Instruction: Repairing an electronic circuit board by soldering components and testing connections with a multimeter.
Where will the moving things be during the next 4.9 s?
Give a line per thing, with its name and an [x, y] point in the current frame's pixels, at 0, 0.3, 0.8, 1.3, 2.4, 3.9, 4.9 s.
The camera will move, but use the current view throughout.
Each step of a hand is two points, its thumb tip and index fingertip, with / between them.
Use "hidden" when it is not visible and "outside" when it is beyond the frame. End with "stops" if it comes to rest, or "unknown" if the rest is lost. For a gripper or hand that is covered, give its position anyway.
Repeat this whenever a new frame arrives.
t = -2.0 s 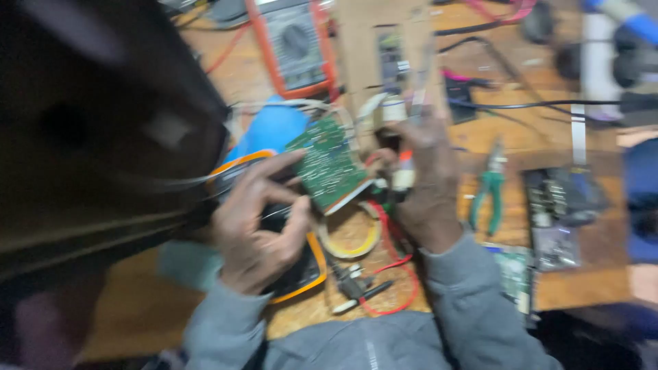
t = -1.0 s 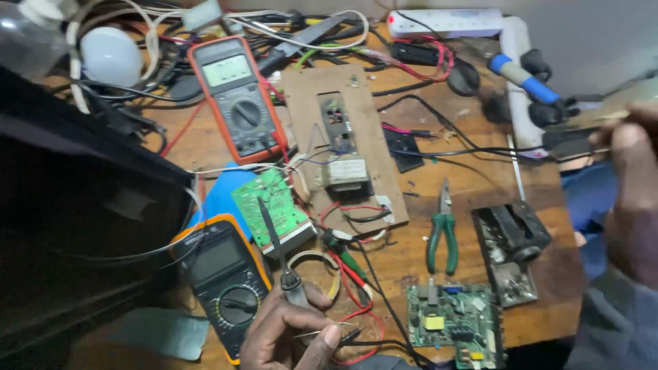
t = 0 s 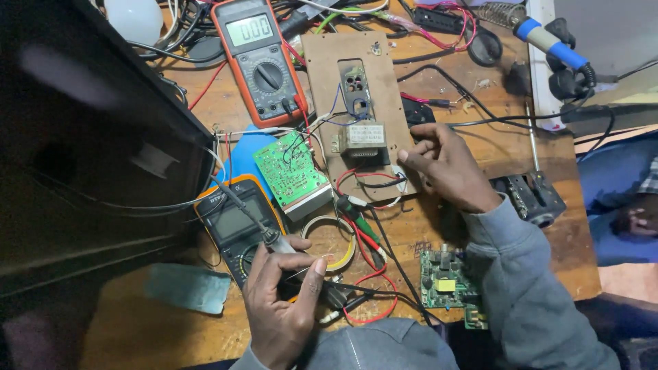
grey soldering iron: [271, 237] [271, 239] [275, 238] [288, 235] [344, 235] [355, 203] [380, 262]
green circuit board with heatsink: [291, 173] [291, 173] [291, 173] [291, 173] [291, 173] [313, 190] [301, 190]
brown fibreboard panel: [360, 113] [359, 102] [365, 104] [354, 96] [376, 138] stops
small metal transformer: [363, 140] [339, 143] [319, 126] [319, 121] [324, 124] stops
thin solder wire: [314, 264] [315, 261] [317, 264] [333, 251] hidden hidden hidden
left hand: [319, 262]/[315, 267] [317, 263]/[312, 265] [322, 262]/[318, 266] [334, 254]/[330, 257] [331, 276]/[330, 276] [273, 216]/[263, 231] [278, 210]/[270, 226]
right hand: [400, 152]/[412, 133] [396, 169]/[397, 138] [378, 199]/[410, 155] [357, 178]/[381, 175] [343, 289]/[335, 252] [319, 237]/[344, 204] [386, 270]/[385, 248]

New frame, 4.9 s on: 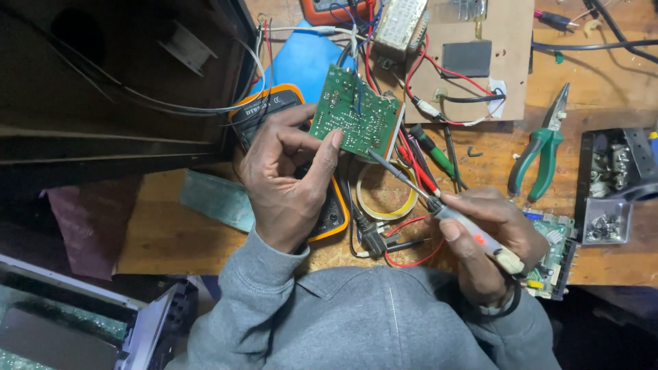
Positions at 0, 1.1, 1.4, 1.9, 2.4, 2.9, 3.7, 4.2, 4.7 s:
grey soldering iron: [444, 213] [452, 196] [451, 195] [457, 192] [466, 187] [466, 189] [459, 197] [442, 202] [437, 205]
green circuit board with heatsink: [357, 115] [360, 109] [363, 108] [356, 109] [364, 101] [365, 102] [372, 112] [362, 102] [357, 98]
left hand: [336, 132]/[323, 151] [363, 166]/[324, 125] [366, 162]/[327, 118] [375, 153]/[316, 104] [385, 145]/[341, 95] [382, 152]/[345, 100] [339, 162]/[352, 95] [337, 130]/[336, 77] [330, 119]/[324, 77]
right hand: [451, 223]/[453, 198] [459, 212]/[457, 182] [462, 213]/[461, 182] [467, 209]/[467, 180] [475, 205]/[477, 175] [475, 206]/[477, 176] [472, 213]/[469, 185] [446, 216]/[450, 193] [442, 221]/[444, 195]

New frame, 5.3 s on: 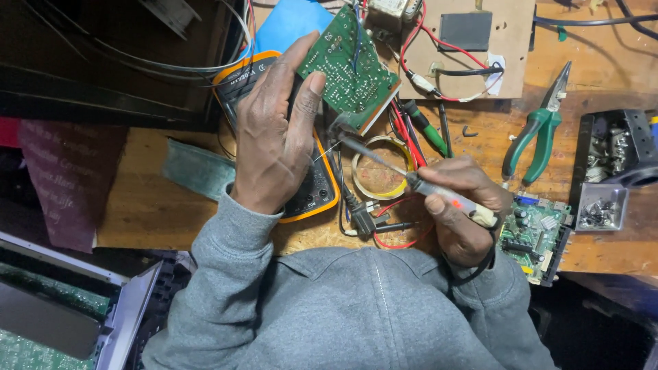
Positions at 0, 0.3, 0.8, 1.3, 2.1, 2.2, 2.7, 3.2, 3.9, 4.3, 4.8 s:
grey soldering iron: [422, 186] [428, 172] [427, 171] [566, 201] [430, 168] [429, 167] [423, 171] [431, 167] [425, 173] [427, 165] [428, 164]
right hand: [432, 199]/[431, 175] [442, 190]/[441, 162] [440, 189]/[439, 161] [626, 220]/[584, 217] [444, 182]/[444, 160] [441, 180]/[442, 161] [433, 182]/[437, 164] [441, 182]/[445, 160] [441, 184]/[439, 166] [438, 179]/[439, 157] [439, 180]/[441, 159]

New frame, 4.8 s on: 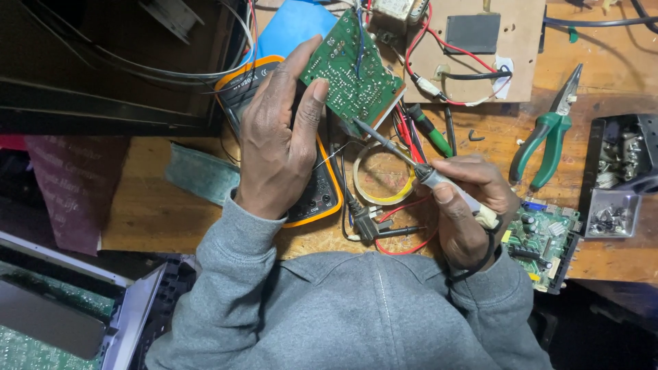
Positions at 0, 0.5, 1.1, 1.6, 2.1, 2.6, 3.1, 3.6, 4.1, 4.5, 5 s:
grey soldering iron: [430, 176] [428, 191] [545, 178] [546, 177] [615, 190] [639, 191] [657, 193] stops
green circuit board with heatsink: [353, 74] [355, 76] [358, 81] [350, 74] [350, 74] [350, 74] [350, 74] [350, 74] [350, 74] [397, 101] outside
left hand: [319, 86]/[315, 42] [322, 87]/[317, 42] [322, 90]/[321, 40] [264, 61]/outside outside [336, 129]/[342, 109] [275, 23]/outside outside outside [388, 58]/[396, 22] outside
right hand: [442, 189]/[444, 167] [437, 197]/[439, 185] [543, 197]/[552, 161] [551, 199]/[544, 171] [638, 199]/[652, 213] unknown

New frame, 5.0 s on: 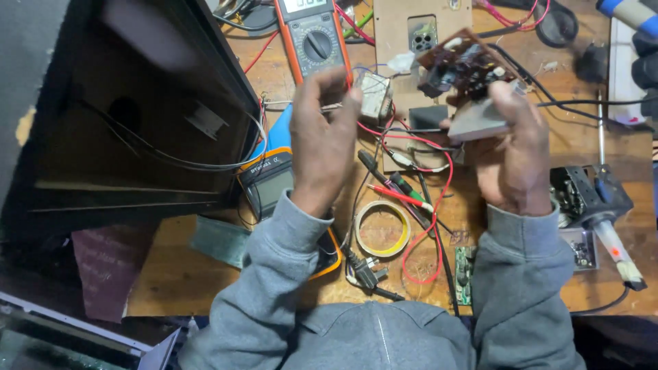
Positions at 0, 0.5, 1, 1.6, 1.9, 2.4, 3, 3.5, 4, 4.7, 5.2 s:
green circuit board with heatsink: [471, 82] [534, 71] [499, 99] stops
small metal transformer: [372, 97] [440, 88] [438, 90] stops
red multimeter: [314, 36] [314, 36] [314, 36] [301, 49] [301, 55] [305, 63] [317, 72] [344, 84] stops
black multimeter with orange edge: [286, 211] [286, 211] [286, 211] [286, 211] [286, 211] [286, 211] [286, 211] [294, 228] [296, 204] [289, 211] [290, 205]
red test lead with probe: [433, 218] [433, 218] [433, 218] [403, 233] [406, 238] [404, 232] [399, 238] [436, 240] [431, 239] stops
black test lead with probe: [411, 214] [411, 214] [411, 214] [358, 219] [359, 222] [355, 210] [398, 223] [434, 226] [437, 217] [441, 208] [355, 246]
left hand: [363, 90]/[353, 73] [409, 102]/[418, 53] [340, 103]/[341, 82] [330, 123]/[343, 81] [316, 111]/[339, 86] [341, 116]/[335, 82] [340, 122]/[332, 97] [306, 280]/[298, 251] [310, 267]/[311, 237] [381, 298]/[381, 262] [322, 256]/[268, 223]
right hand: [494, 91]/[484, 91] [573, 88]/[506, 80] [387, 50]/[387, 43] [347, 99]/[362, 95] [342, 95]/[355, 97] [341, 93]/[350, 88] [376, 54]/[382, 59] [502, 234]/[508, 231] [350, 250]/[350, 243] [602, 249]/[596, 234] [334, 255]/[323, 247]

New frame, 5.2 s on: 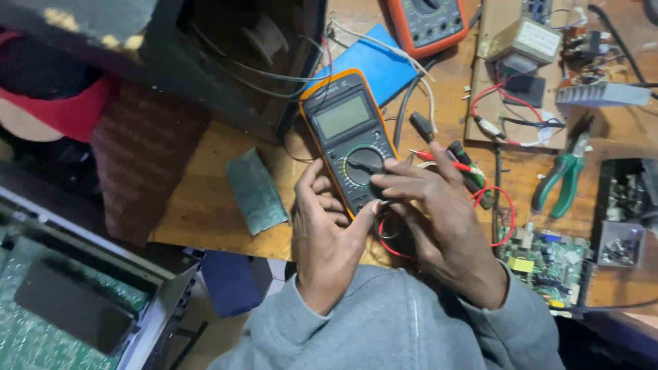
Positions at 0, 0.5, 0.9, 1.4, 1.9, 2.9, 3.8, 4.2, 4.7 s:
black multimeter with orange edge: [353, 144] [361, 145] [356, 142] [359, 142] [365, 143] [360, 137] [370, 147] stops
red test lead with probe: [502, 211] [502, 211] [502, 211] [502, 211] [514, 235] [513, 187] [528, 210] [526, 250] [586, 293]
black test lead with probe: [396, 206] [404, 206] [391, 211] [401, 225] [401, 225] [401, 225] [405, 196] [443, 243] [533, 292]
left hand: [379, 206]/[320, 163] [388, 199]/[336, 168] [378, 191]/[339, 165] [367, 193]/[332, 161] [381, 195]/[346, 160] [382, 187]/[335, 153] [391, 239]/[431, 215] [421, 238]/[424, 231] [425, 240]/[427, 235]
right hand: [403, 203]/[392, 192] [410, 198]/[417, 198] [396, 207]/[395, 195] [469, 241]/[456, 238] [566, 268]/[559, 245] [409, 185]/[415, 188] [421, 250]/[424, 237] [587, 253]/[576, 229] unknown

